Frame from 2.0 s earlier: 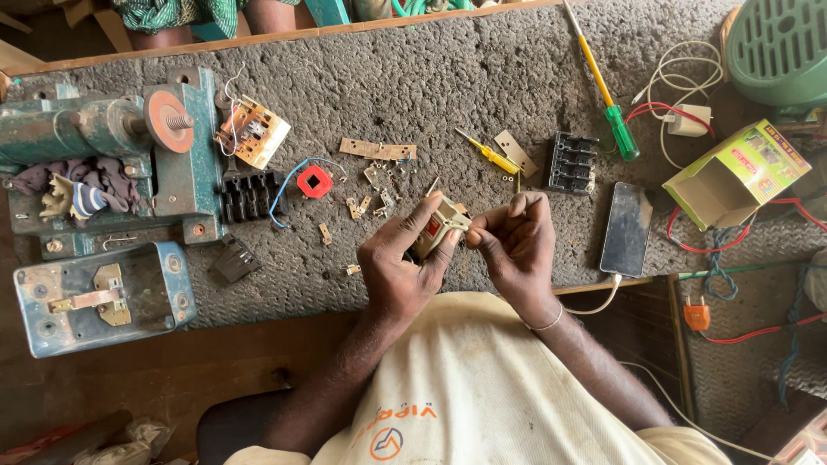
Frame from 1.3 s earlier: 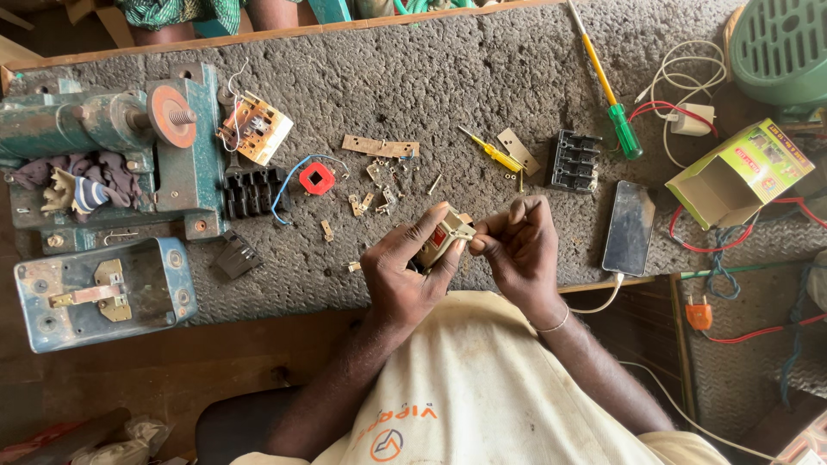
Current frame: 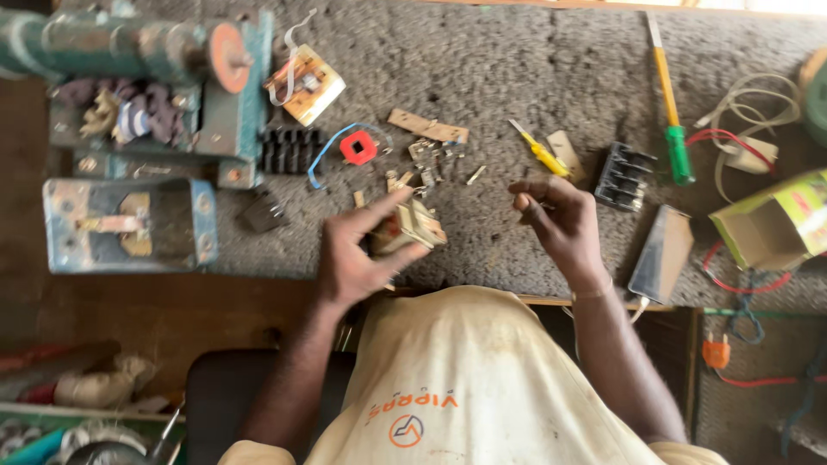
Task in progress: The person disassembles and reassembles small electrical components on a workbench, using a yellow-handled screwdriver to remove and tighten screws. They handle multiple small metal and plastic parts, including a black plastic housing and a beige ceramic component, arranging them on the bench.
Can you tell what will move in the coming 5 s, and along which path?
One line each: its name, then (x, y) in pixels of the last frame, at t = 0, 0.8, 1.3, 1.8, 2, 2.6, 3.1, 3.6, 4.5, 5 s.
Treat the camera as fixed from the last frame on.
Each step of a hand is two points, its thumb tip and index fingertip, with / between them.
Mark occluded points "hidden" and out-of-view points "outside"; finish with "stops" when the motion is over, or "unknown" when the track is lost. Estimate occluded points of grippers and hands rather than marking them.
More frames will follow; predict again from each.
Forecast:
beige switch component with red label: (408, 226) (313, 247) (308, 243) (289, 240) (292, 238) (309, 241) (400, 241) (509, 282) (508, 297) (505, 296)
left hand: (421, 246)/(405, 186) (338, 257)/(312, 223) (334, 253)/(307, 220) (315, 249)/(287, 216) (319, 249)/(290, 216) (332, 254)/(304, 219) (416, 267)/(407, 214) (499, 273)/(504, 266) (497, 290)/(505, 281) (493, 288)/(504, 279)
right hand: (515, 202)/(508, 188) (446, 149)/(439, 151) (475, 112)/(473, 113) (451, 151)/(447, 153) (382, 245)/(373, 239) (377, 239)/(373, 233) (504, 211)/(506, 207) (565, 253)/(569, 245) (548, 266)/(553, 256) (555, 284)/(560, 279)

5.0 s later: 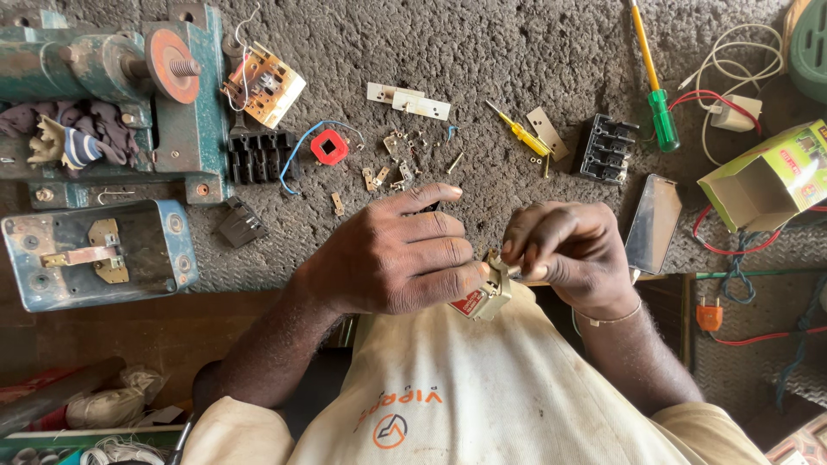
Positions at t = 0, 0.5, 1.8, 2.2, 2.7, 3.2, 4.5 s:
beige switch component with red label: (482, 291) (479, 292) (471, 308) (478, 303) (483, 219) (484, 214) (483, 232)
left hand: (469, 283)/(478, 273) (471, 277)/(479, 272) (471, 318)/(478, 298) (468, 315)/(481, 281) (467, 234)/(480, 199) (465, 228)/(472, 182) (421, 212)/(423, 92)
right hand: (533, 272)/(539, 266) (528, 286)/(527, 283) (503, 275)/(513, 282) (511, 273)/(512, 269) (499, 248)/(503, 182) (528, 217)/(519, 186) (469, 265)/(469, 241)

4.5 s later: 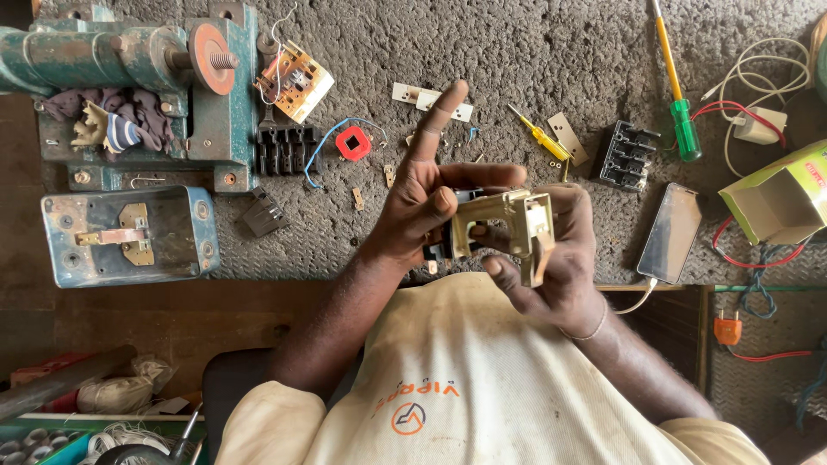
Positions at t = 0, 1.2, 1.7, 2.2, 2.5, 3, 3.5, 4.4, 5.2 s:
beige switch component with red label: (501, 230) (527, 221) (673, 19) (646, 44) stops
black ribbed plastic housing: (628, 156) (628, 156) (628, 156) (628, 156) (628, 156) (541, 197) (472, 223) (477, 216) (482, 220)
left hand: (444, 205)/(450, 91) (501, 257)/(444, 94) (409, 178)/(336, 121) (428, 196)/(385, 139) (438, 192)/(412, 141) (474, 226)/(474, 196) (459, 229)/(460, 213) (457, 207)/(458, 205) (480, 242)/(467, 203)
right hand: (485, 263)/(487, 239) (521, 251)/(528, 220) (669, 29)/(694, 17) (658, 66)/(715, 34) (608, 180)/(668, 114) (532, 228)/(529, 174) (563, 188)/(546, 171) (622, 182)/(631, 171) (497, 252)/(495, 194)

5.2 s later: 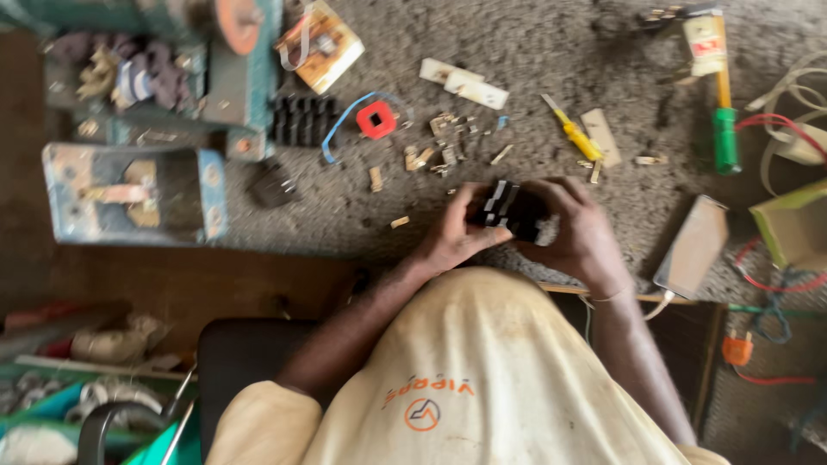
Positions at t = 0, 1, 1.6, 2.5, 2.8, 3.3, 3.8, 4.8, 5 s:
black ribbed plastic housing: (509, 212) (547, 194) (547, 194) (544, 200) (548, 208) (550, 209) (550, 209) (537, 168) (516, 176)
small metal contact piece: hidden (503, 223) (547, 231) (594, 210) (567, 214) hidden hidden hidden hidden
left hand: (504, 234)/(493, 191) (492, 218)/(493, 220) (535, 229)/(535, 225) (528, 231)/(533, 166) (501, 204)/(545, 174) (510, 203)/(545, 175) (511, 206)/(545, 177) (543, 239)/(519, 189) (512, 221)/(492, 174)
right hand: (521, 245)/(527, 186) (510, 242)/(515, 219) (556, 237)/(561, 220) (592, 214)/(594, 206) (579, 230)/(574, 217) (559, 232)/(571, 208) (556, 231)/(574, 205) (553, 201)/(570, 186) (526, 211)/(538, 202)

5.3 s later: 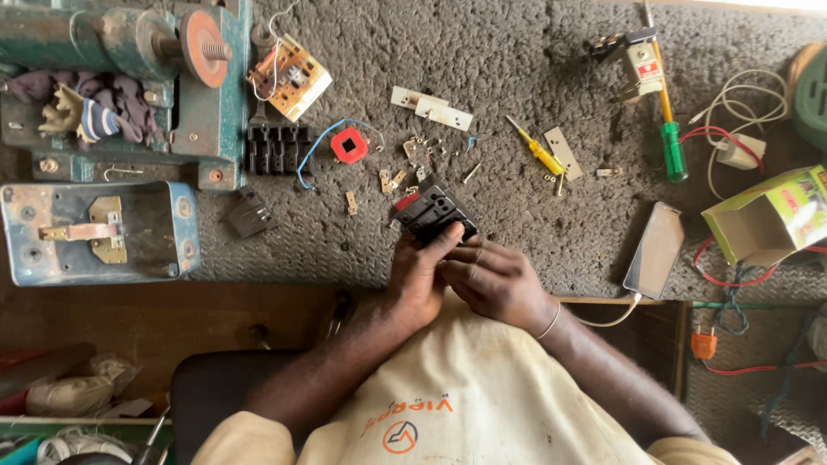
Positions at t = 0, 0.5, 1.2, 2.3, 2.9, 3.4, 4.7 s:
black ribbed plastic housing: (434, 216) (359, 232) (442, 200) (456, 205) (469, 207) stops
small yellow screwdriver: (539, 150) (539, 150) (539, 150) (539, 150) (543, 154) (533, 227) (513, 221)
left hand: (456, 229)/(450, 214) (369, 242)/(368, 235) (449, 215)/(446, 200) (461, 220)/(458, 206) (473, 220)/(469, 210) stops
right hand: (452, 282)/(449, 271) (451, 166)/(453, 156) (496, 233)/(495, 222) (489, 238)/(488, 225) (550, 166)/(560, 157) (533, 229)/(541, 212) (516, 231)/(532, 207)

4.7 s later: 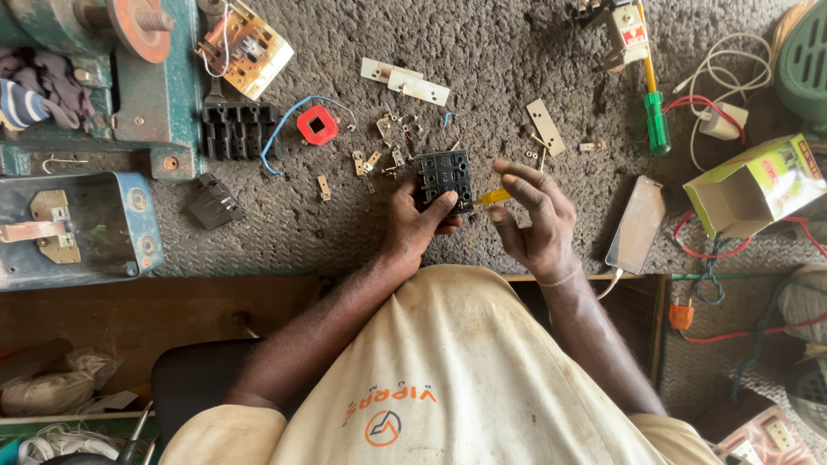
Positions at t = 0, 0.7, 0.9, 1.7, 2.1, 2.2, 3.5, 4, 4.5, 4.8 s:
black ribbed plastic housing: (446, 182) (443, 182) (442, 184) (442, 182) (441, 183) (441, 181) (434, 205) (427, 242) (437, 240) (449, 238)
small yellow screwdriver: (491, 198) (488, 199) (492, 205) (496, 200) (492, 201) (497, 193) (540, 133) (523, 129) stops
left hand: (452, 193)/(445, 183) (452, 196)/(446, 186) (452, 197)/(445, 187) (452, 197)/(444, 186) (450, 197)/(442, 184) (451, 197)/(442, 185) (446, 216)/(430, 193) (401, 247)/(416, 230) (417, 253)/(429, 236) (426, 251)/(439, 234)
right hand: (494, 208)/(510, 184) (483, 210)/(505, 184) (479, 203)/(499, 192) (477, 202)/(507, 177) (483, 191)/(503, 180) (478, 187)/(501, 169) (531, 144)/(565, 112) (443, 140)/(440, 131) (408, 147)/(411, 141) (394, 173)/(383, 162)

